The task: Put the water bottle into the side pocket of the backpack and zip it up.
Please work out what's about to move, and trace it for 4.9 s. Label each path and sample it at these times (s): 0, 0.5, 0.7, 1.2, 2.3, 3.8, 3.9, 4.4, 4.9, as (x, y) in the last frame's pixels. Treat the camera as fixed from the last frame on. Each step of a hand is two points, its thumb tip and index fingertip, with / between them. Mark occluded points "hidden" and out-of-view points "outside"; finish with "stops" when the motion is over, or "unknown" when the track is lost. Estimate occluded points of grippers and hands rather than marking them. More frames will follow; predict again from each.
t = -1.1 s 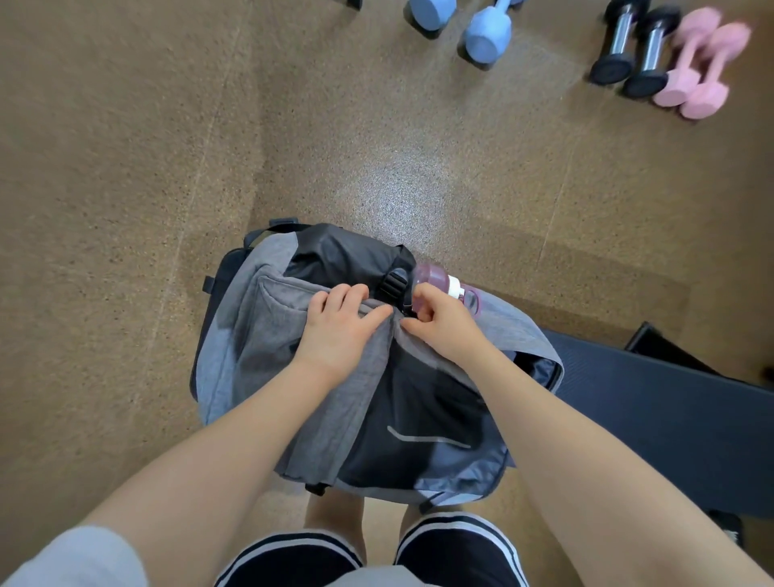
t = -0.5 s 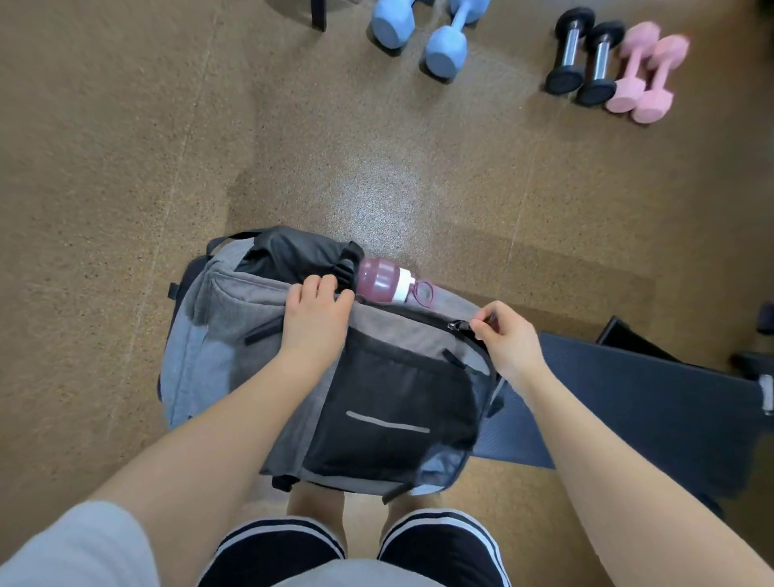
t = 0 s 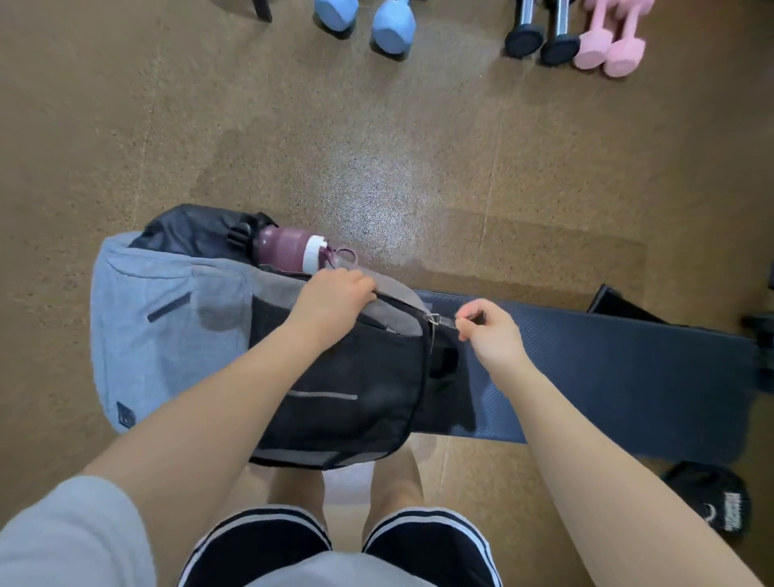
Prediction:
gray and black backpack: (260, 339) (281, 344) (275, 347) (270, 351) (278, 386) (254, 382) (255, 377) (245, 379) (236, 374)
left hand: (374, 294)/(358, 303) (421, 317)/(431, 309) (390, 324)/(397, 318) (410, 358)/(399, 362) (357, 441)/(356, 427) (326, 504)/(324, 501) (296, 505)/(293, 505) (255, 511)/(249, 522) (215, 479)/(212, 484)
right hand: (463, 322)/(456, 319) (461, 331)/(447, 328) (462, 365)/(449, 363) (454, 390)/(444, 380) (372, 480)/(377, 474) (368, 489)/(359, 488) (377, 488)/(368, 483) (317, 497)/(303, 493) (328, 496)/(302, 489)

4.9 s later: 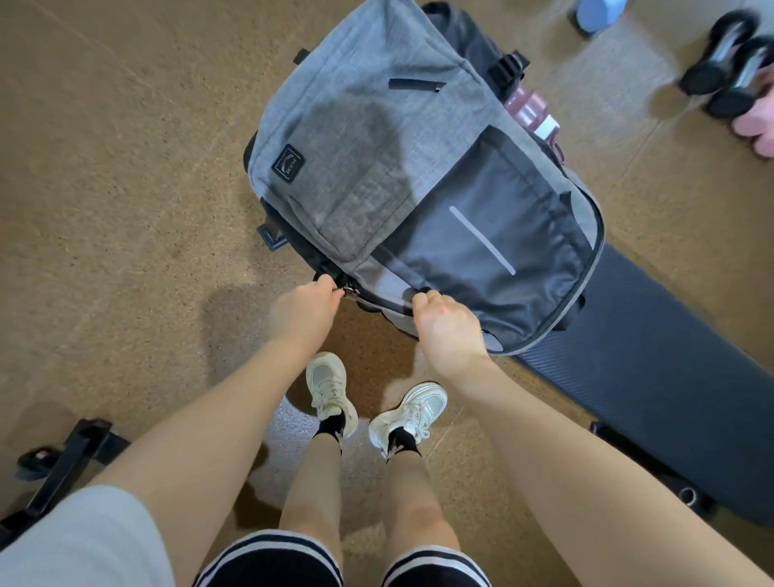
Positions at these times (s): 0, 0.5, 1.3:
gray and black backpack: (423, 182) (426, 185) (470, 178)
left hand: (338, 281)/(325, 290) (425, 294)/(379, 250) (451, 283)/(403, 265)
right hand: (441, 351)/(427, 328) (566, 281)/(575, 260) (635, 235)/(645, 226)

